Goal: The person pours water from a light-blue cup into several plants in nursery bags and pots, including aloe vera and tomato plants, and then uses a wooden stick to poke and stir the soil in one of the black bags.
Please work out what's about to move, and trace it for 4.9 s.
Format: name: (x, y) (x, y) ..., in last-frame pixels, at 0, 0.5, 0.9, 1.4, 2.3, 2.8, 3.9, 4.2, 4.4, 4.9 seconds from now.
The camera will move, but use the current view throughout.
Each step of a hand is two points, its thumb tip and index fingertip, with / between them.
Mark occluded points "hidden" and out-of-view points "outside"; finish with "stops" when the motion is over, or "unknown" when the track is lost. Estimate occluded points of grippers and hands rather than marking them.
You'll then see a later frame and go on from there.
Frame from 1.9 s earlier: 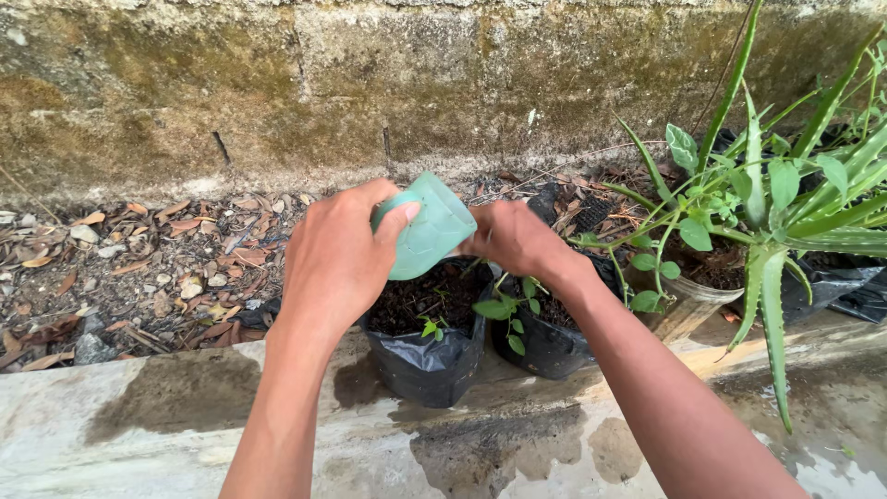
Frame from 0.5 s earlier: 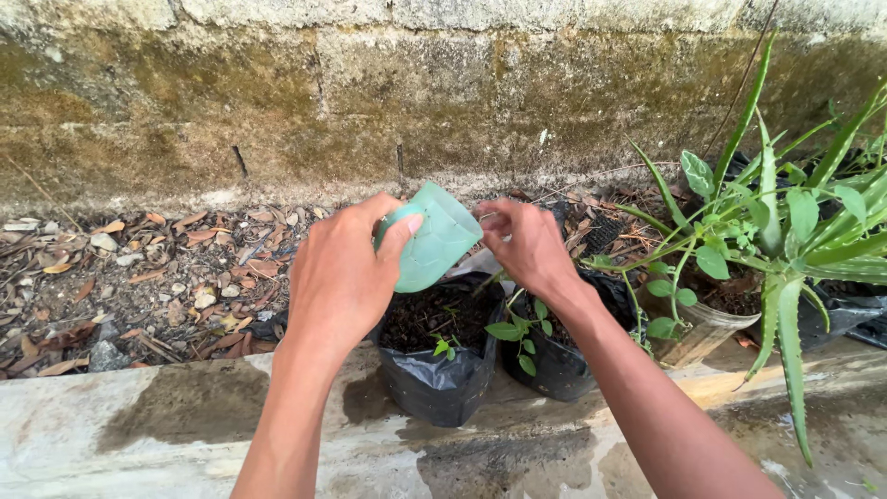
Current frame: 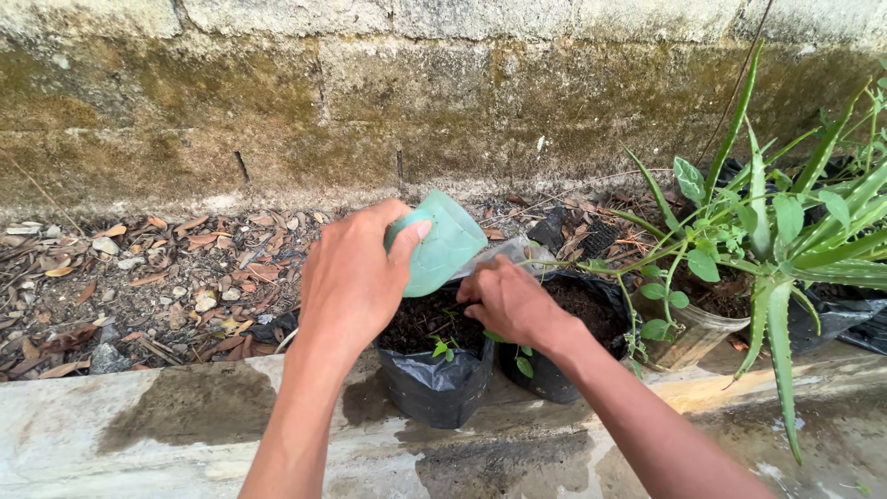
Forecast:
light-blue plastic cup: (435, 244) (444, 246) (454, 249) (454, 249) (403, 263) (391, 266) (396, 261) (393, 263) (404, 271) (409, 275)
left hand: (422, 224)/(410, 225) (432, 227)/(419, 228) (445, 229)/(431, 228) (443, 229)/(429, 231) (395, 247)/(383, 237) (384, 249)/(376, 235) (385, 248)/(376, 238) (380, 248)/(372, 237) (393, 256)/(385, 243) (402, 258)/(389, 238)
right hand: (473, 310)/(471, 303) (482, 312)/(479, 302) (494, 309)/(486, 297) (483, 308)/(483, 301) (483, 263)/(485, 266) (487, 306)/(443, 296) (435, 330)/(428, 325) (491, 307)/(448, 310) (493, 287)/(466, 294) (493, 302)/(476, 313)

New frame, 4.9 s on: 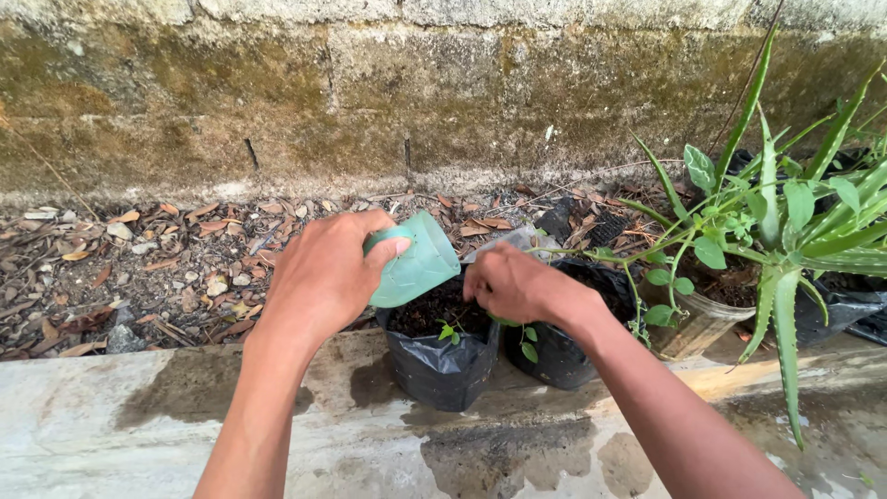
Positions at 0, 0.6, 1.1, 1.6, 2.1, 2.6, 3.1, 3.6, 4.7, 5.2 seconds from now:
light-blue plastic cup: (410, 259) (422, 262) (424, 265) (425, 263) (427, 264) (431, 263) (439, 252) (432, 248) (459, 234) (514, 256)
left hand: (403, 242)/(391, 223) (421, 249)/(411, 242) (422, 250)/(413, 243) (423, 250)/(408, 248) (427, 250)/(415, 243) (433, 254)/(420, 239) (440, 255)/(432, 235) (424, 240)/(413, 228) (446, 221)/(435, 221) (505, 244)/(497, 231)
right hand: (494, 289)/(477, 300) (484, 274)/(476, 268) (483, 275)/(472, 270) (477, 274)/(469, 272) (476, 272)/(469, 268) (477, 275)/(469, 274) (468, 281)/(462, 280) (470, 279)/(468, 273) (536, 252)/(521, 258) (584, 281)/(597, 315)

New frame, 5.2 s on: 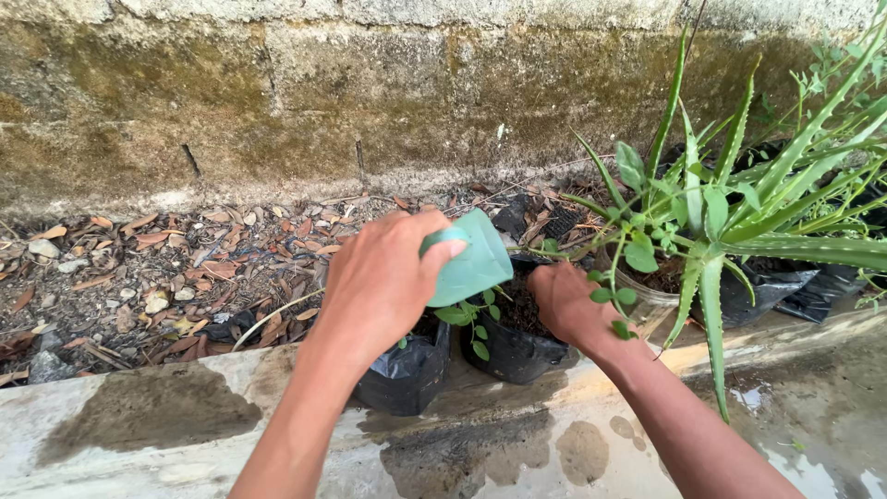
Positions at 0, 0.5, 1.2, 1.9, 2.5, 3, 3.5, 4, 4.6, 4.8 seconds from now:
light-blue plastic cup: (464, 258) (475, 254) (474, 257) (471, 257) (477, 258) (494, 254) (509, 237) (517, 235) (494, 234) (490, 233)
left hand: (454, 246)/(447, 233) (466, 247)/(454, 233) (466, 253)/(454, 234) (466, 253)/(452, 238) (468, 251)/(458, 236) (494, 250)/(481, 236) (511, 241)/(504, 220) (519, 246)/(509, 227) (485, 226)/(472, 217) (480, 219)/(469, 212)
right hand: (540, 278)/(553, 311) (528, 293)/(523, 294) (517, 298)/(516, 301) (513, 273)/(508, 262) (526, 278)/(521, 264) (516, 269)/(516, 281) (524, 265)/(518, 276) (522, 264)/(514, 272) (525, 266)/(529, 266) (524, 256)/(521, 263)

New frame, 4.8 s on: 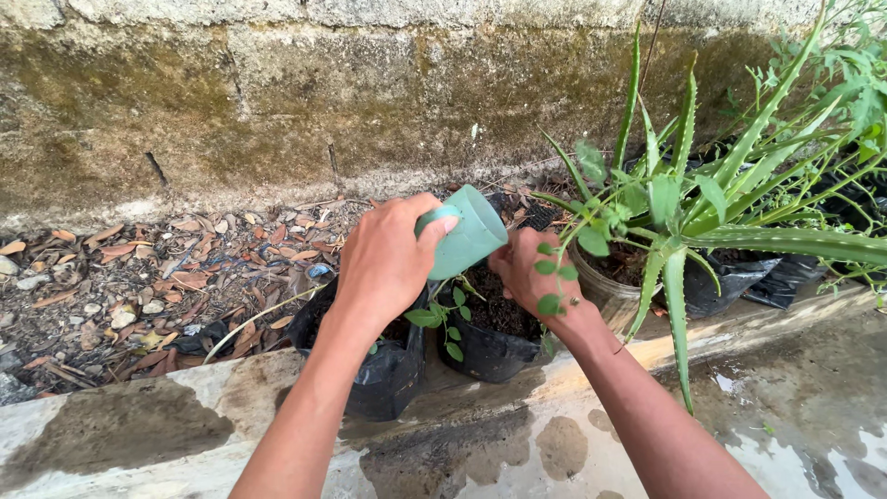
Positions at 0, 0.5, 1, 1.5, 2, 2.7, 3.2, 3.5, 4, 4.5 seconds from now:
light-blue plastic cup: (460, 233) (451, 220) (425, 210) (407, 211) (393, 218) (364, 231) (373, 233) (361, 236) (363, 236) (362, 227)
left hand: (448, 219)/(439, 213) (440, 203)/(430, 202) (407, 195)/(401, 190) (389, 197)/(382, 193) (375, 204)/(364, 199) (348, 219)/(338, 223) (355, 223)/(344, 221) (342, 225)/(333, 222) (345, 227)/(333, 224) (344, 216)/(335, 213)
right hand: (499, 255)/(495, 262) (509, 234)/(499, 227) (496, 279)/(482, 268) (493, 286)/(486, 278) (424, 280)/(412, 281) (430, 297)/(400, 297) (420, 299)/(385, 288) (416, 300)/(384, 297) (382, 297)/(360, 280) (395, 309)/(379, 309)

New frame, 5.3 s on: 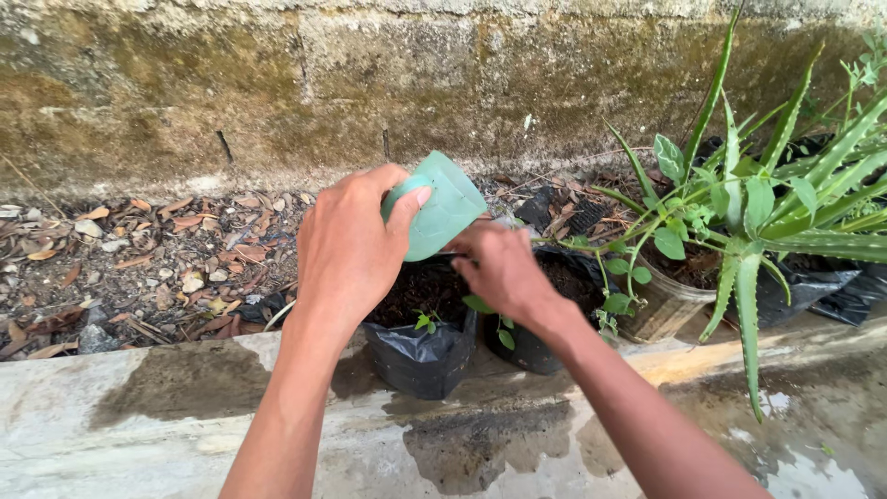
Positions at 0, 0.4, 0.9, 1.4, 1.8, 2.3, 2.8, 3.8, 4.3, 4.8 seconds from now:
light-blue plastic cup: (435, 207) (446, 200) (456, 219) (453, 229) (462, 229) (401, 242) (373, 237) (371, 230) (363, 223) (388, 221)
left hand: (421, 193)/(410, 188) (434, 185)/(419, 186) (443, 207)/(420, 203) (443, 213)/(418, 206) (446, 215)/(427, 207) (383, 228)/(368, 223) (355, 225)/(343, 223) (353, 221)/(342, 219) (346, 215)/(336, 207) (369, 210)/(360, 202)
right hand: (460, 259)/(446, 255) (476, 247)/(478, 234) (464, 290)/(456, 283) (459, 360)/(463, 342) (467, 346)/(461, 334) (474, 284)/(460, 282) (434, 299)/(402, 299) (466, 279)/(459, 274) (453, 279)/(463, 273) (442, 264)/(437, 250)

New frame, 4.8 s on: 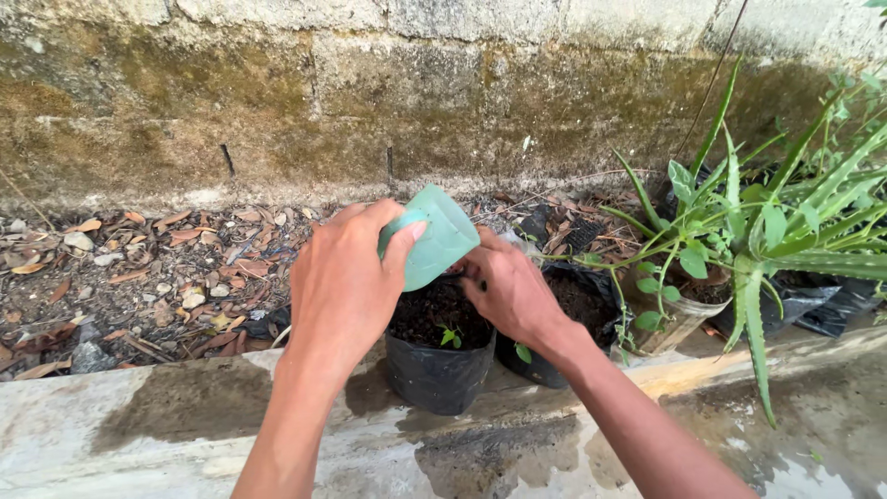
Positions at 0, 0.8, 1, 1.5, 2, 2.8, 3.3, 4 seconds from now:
light-blue plastic cup: (430, 237) (439, 222) (434, 233) (430, 243) (432, 240) (421, 250) (413, 252) (406, 244)
left hand: (415, 226)/(401, 219) (422, 212)/(411, 211) (422, 226)/(410, 218) (438, 257)/(426, 239) (436, 253)/(427, 234) (412, 248)/(398, 239) (403, 247)/(391, 240) (392, 242)/(377, 221)
right hand: (466, 279)/(459, 266) (481, 259)/(476, 248) (485, 263)/(484, 260) (457, 279)/(454, 287) (449, 279)/(450, 289) (475, 303)/(460, 301) (464, 289)/(479, 292) (468, 289)/(457, 273)

